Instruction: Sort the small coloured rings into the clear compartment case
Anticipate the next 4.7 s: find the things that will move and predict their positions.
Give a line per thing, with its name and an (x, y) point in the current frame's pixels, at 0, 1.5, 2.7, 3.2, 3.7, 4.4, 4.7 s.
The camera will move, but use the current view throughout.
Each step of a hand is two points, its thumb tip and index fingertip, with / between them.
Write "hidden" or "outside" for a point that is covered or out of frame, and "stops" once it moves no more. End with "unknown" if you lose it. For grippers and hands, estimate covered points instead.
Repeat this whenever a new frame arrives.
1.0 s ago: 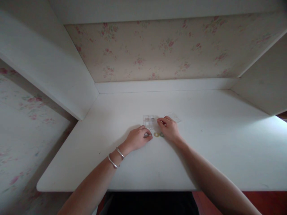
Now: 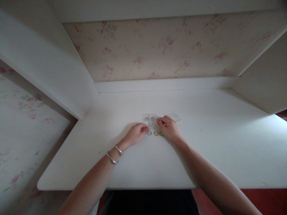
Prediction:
small blue ring: (149, 133) (149, 133) (152, 119) stops
left hand: (150, 128)/(147, 132) (145, 126)/(145, 130) (149, 126)/(149, 126) (153, 115)/(153, 117) (156, 137)/(156, 135) (155, 136)/(155, 138) (154, 136)/(155, 137)
right hand: (158, 120)/(156, 121) (152, 134)/(151, 136) (163, 117)/(160, 118) (164, 117)/(161, 117) (163, 118)/(160, 119) (162, 123)/(159, 124) (160, 128)/(158, 131)

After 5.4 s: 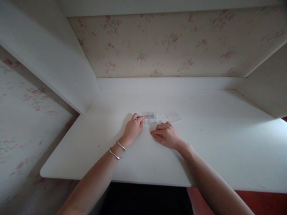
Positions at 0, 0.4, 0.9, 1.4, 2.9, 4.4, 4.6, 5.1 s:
small yellow ring: (152, 133) (152, 133) (152, 133) (153, 132) (151, 133) (148, 121) (149, 121) (150, 125)
left hand: (144, 121)/(146, 119) (146, 122)/(146, 118) (147, 126)/(148, 127) (152, 133)/(153, 135) (149, 128)/(149, 129) (146, 121)/(145, 122) (147, 124)/(148, 124) (148, 127)/(149, 128)
right hand: (154, 134)/(152, 136) (153, 123)/(151, 124) (156, 118)/(154, 118) (159, 122)/(156, 122) (155, 123)/(152, 125) (162, 132)/(161, 136) (161, 130)/(160, 134) (157, 124)/(155, 125)

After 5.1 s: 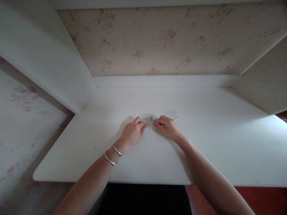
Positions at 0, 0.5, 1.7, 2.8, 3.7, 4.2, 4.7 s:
clear plastic lid: (170, 114) (170, 114) (170, 114) (169, 114) (155, 120) (153, 121) (153, 122)
small green ring: (157, 131) (158, 131) (152, 125) (153, 125) hidden hidden hidden
left hand: (146, 126)/(147, 127) (160, 134)/(158, 133) (148, 121)/(149, 122) (145, 123)/(147, 116) (156, 131)/(149, 111) (150, 131)/(149, 114) (150, 131)/(148, 114)
right hand: (155, 123)/(153, 124) (160, 119)/(158, 121) (160, 134)/(159, 138) (165, 118)/(170, 110) (162, 115)/(153, 113) (158, 122)/(155, 116) (159, 122)/(155, 117)

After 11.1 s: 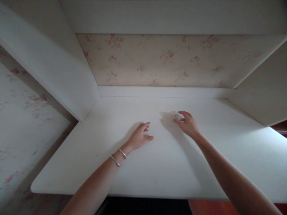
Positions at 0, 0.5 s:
clear compartment case: (178, 118) (204, 119)
clear plastic lid: (178, 116) (204, 118)
right hand: (175, 120)/(178, 113) (200, 120)/(205, 115)

